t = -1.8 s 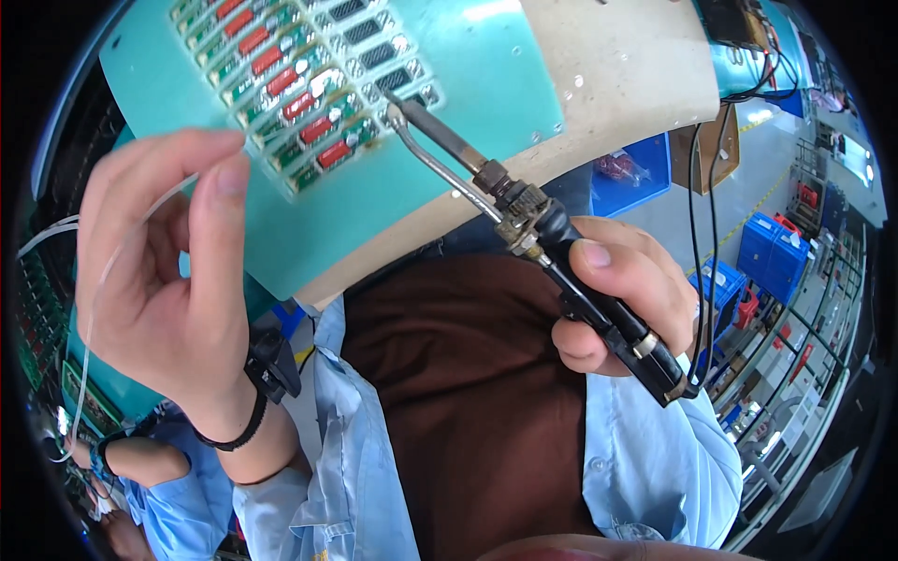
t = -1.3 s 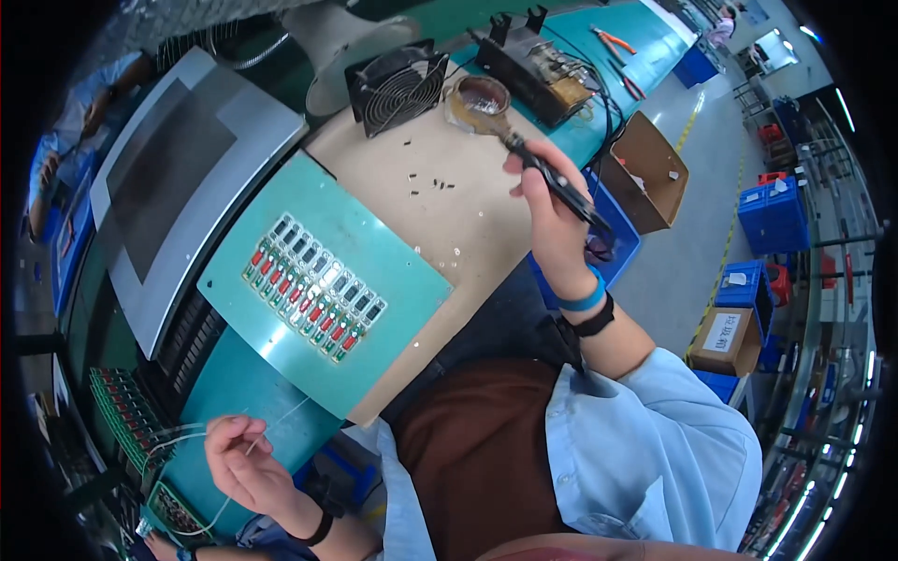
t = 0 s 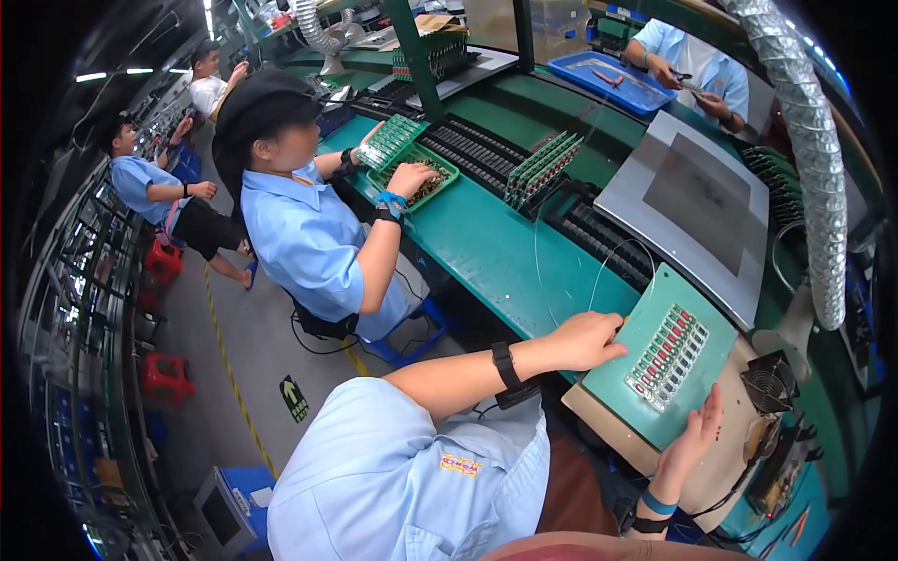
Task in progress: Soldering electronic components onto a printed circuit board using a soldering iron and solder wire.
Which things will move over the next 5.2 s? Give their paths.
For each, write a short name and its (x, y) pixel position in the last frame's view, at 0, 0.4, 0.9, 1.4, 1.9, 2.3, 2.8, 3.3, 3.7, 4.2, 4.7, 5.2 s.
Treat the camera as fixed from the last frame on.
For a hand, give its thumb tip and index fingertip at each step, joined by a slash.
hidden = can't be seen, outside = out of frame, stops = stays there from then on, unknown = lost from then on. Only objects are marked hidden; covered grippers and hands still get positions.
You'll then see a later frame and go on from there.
thin silver solder wire: (600, 273) (585, 250) (625, 451) (566, 256) (591, 270) (606, 275) (537, 297) (515, 296) (625, 226) (647, 185) (661, 171) (656, 236)
green fixture with orange hinged lid: (662, 356) (686, 347) (667, 389) (656, 377) (638, 358) (641, 361) (647, 359) (644, 357) (652, 363) (654, 362) (655, 355) (655, 351)
green circuit board panel: (666, 358) (685, 359) hidden hidden hidden hidden hidden hidden (640, 368) (662, 355) (679, 341) (630, 431)
left hand: (620, 351)/(618, 328) (636, 355)/(653, 315) (607, 417)/(653, 430) (569, 355)/(592, 317) (570, 349)/(590, 313) (585, 365)/(601, 341) (587, 384)/(591, 367) (584, 356)/(589, 350) (610, 331)/(632, 317) (655, 275)/(666, 267) (658, 277)/(668, 269) (623, 313)/(641, 298)
right hand: (695, 412)/(717, 388) (683, 434)/(724, 402) (728, 474)/(725, 438) (695, 459)/(703, 418) (673, 428)/(685, 405) (660, 428)/(672, 423) (639, 428)/(649, 424) (651, 428)/(667, 413) (700, 433)/(710, 418) (631, 386)/(648, 365) (666, 381)/(673, 353) (660, 453)/(659, 438)

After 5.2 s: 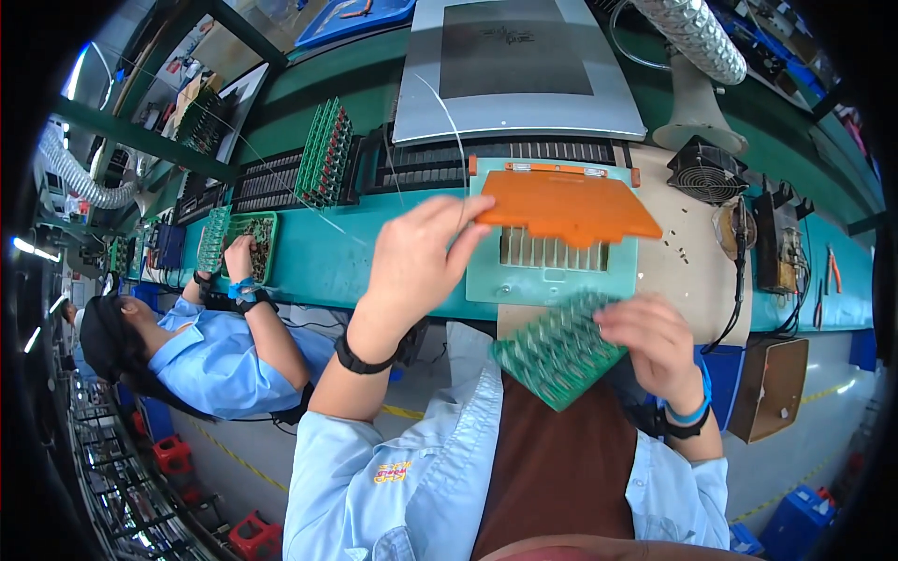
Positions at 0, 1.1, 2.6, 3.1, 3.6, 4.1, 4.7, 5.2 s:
thin silver solder wire: (456, 133) (399, 60) (448, 183) (386, 81) (385, 65) hidden hidden (281, 109)
green circuit board panel: (564, 351) (649, 323) (576, 183) (484, 81) (463, 42) (470, 47) (467, 31) (461, 36)
left hand: (481, 231)/(487, 204) (482, 103)/(483, 89) (518, 251)/(521, 232) (444, 109)/(449, 115) (444, 52)/(448, 60) (458, 75)/(459, 77) (460, 52)/(467, 53) (344, 173)/(348, 159)
right hand: (628, 330)/(613, 320) (681, 329)/(676, 317) (620, 216)/(603, 178) (653, 282)/(643, 247) (688, 311)/(682, 294) (688, 312)/(682, 300) (686, 318)/(681, 309) (691, 307)/(684, 298)

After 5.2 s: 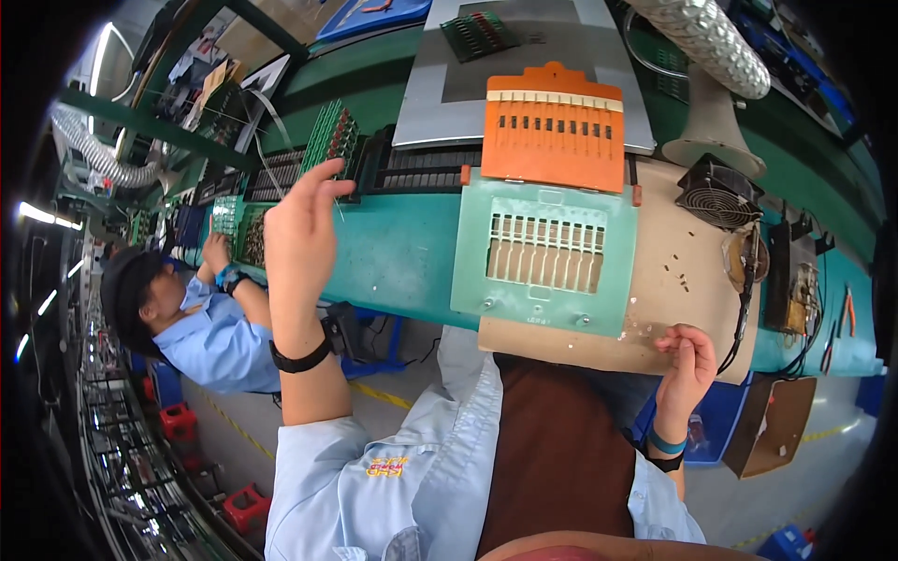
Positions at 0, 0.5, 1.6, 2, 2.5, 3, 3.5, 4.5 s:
thin silver solder wire: (274, 119) (255, 191) (239, 118) (172, 197) (309, 445) (351, 395) (386, 200) (468, 147)
green circuit board panel: (321, 144) (321, 144) (303, 149) (259, 146) (485, 288) (538, 273) (547, 247) (544, 250)
left hand: (330, 180)/(338, 165) (302, 231)/(302, 220) (285, 169)/(284, 173) (244, 205)/(240, 202) (427, 339)/(431, 345) (468, 321)/(472, 311) (449, 258)/(458, 245) (486, 244)/(488, 218)
right hand: (686, 338)/(679, 327) (676, 331)/(669, 321) (664, 347)/(656, 341) (653, 343)/(643, 336) (653, 321)/(616, 315) (625, 310)/(610, 319) (604, 293)/(594, 300) (598, 303)/(613, 308)

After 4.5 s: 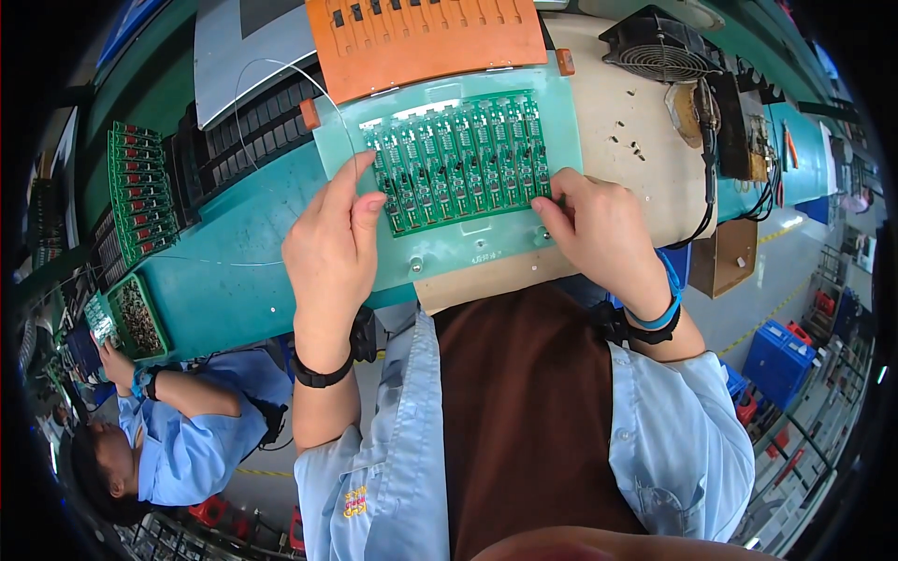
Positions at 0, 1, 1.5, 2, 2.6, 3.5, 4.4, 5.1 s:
thin silver solder wire: (302, 73) (285, 145) (267, 132) (268, 127) (250, 137) hidden (255, 119) (267, 122)
left hand: (379, 190)/(366, 153) (338, 220)/(315, 173) (361, 232)/(321, 180) stops
right hand: (544, 202)/(565, 203) (574, 175)/(583, 140) (575, 159)/(580, 114) (553, 159)/(553, 114) (553, 147)/(552, 133) (550, 140)/(547, 133) (535, 143)/(532, 139) (520, 155)/(524, 152)

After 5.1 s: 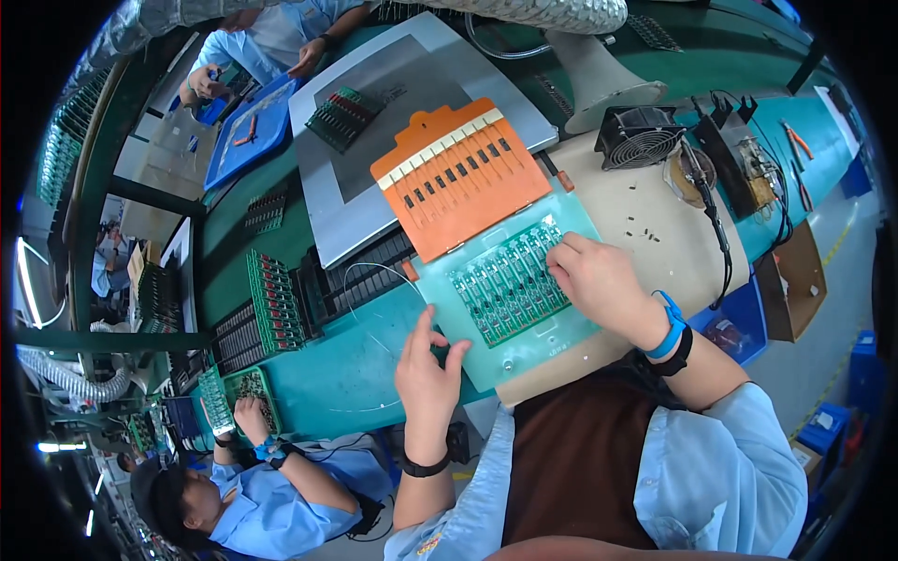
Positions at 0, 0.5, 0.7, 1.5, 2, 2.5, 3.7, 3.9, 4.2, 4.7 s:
thin silver solder wire: (372, 265) (369, 261) (372, 262) (375, 264) (370, 255) (374, 254) (381, 253) stops
right hand: (557, 269)/(559, 265) (557, 270)/(557, 267) (558, 269)/(557, 266) (561, 273)/(557, 269) (555, 263)/(551, 259) (548, 268)/(545, 265) (529, 282)/(523, 278) (523, 286)/(517, 282) (523, 290)/(514, 286) (509, 296)/(503, 292)

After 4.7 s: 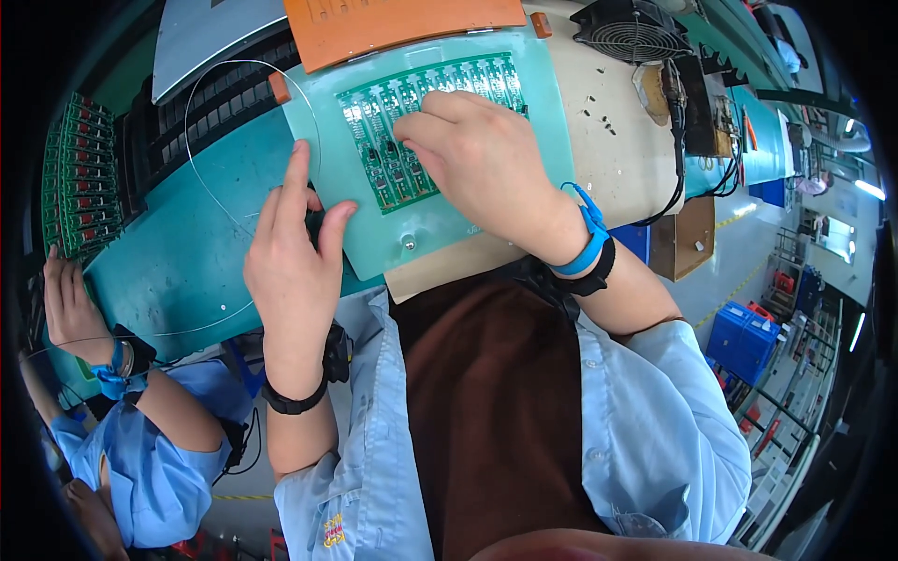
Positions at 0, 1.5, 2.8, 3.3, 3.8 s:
right hand: (416, 145)/(410, 137) (535, 107)/(535, 101) (480, 120)/(479, 118) (475, 120)/(475, 117) (437, 131)/(437, 128)

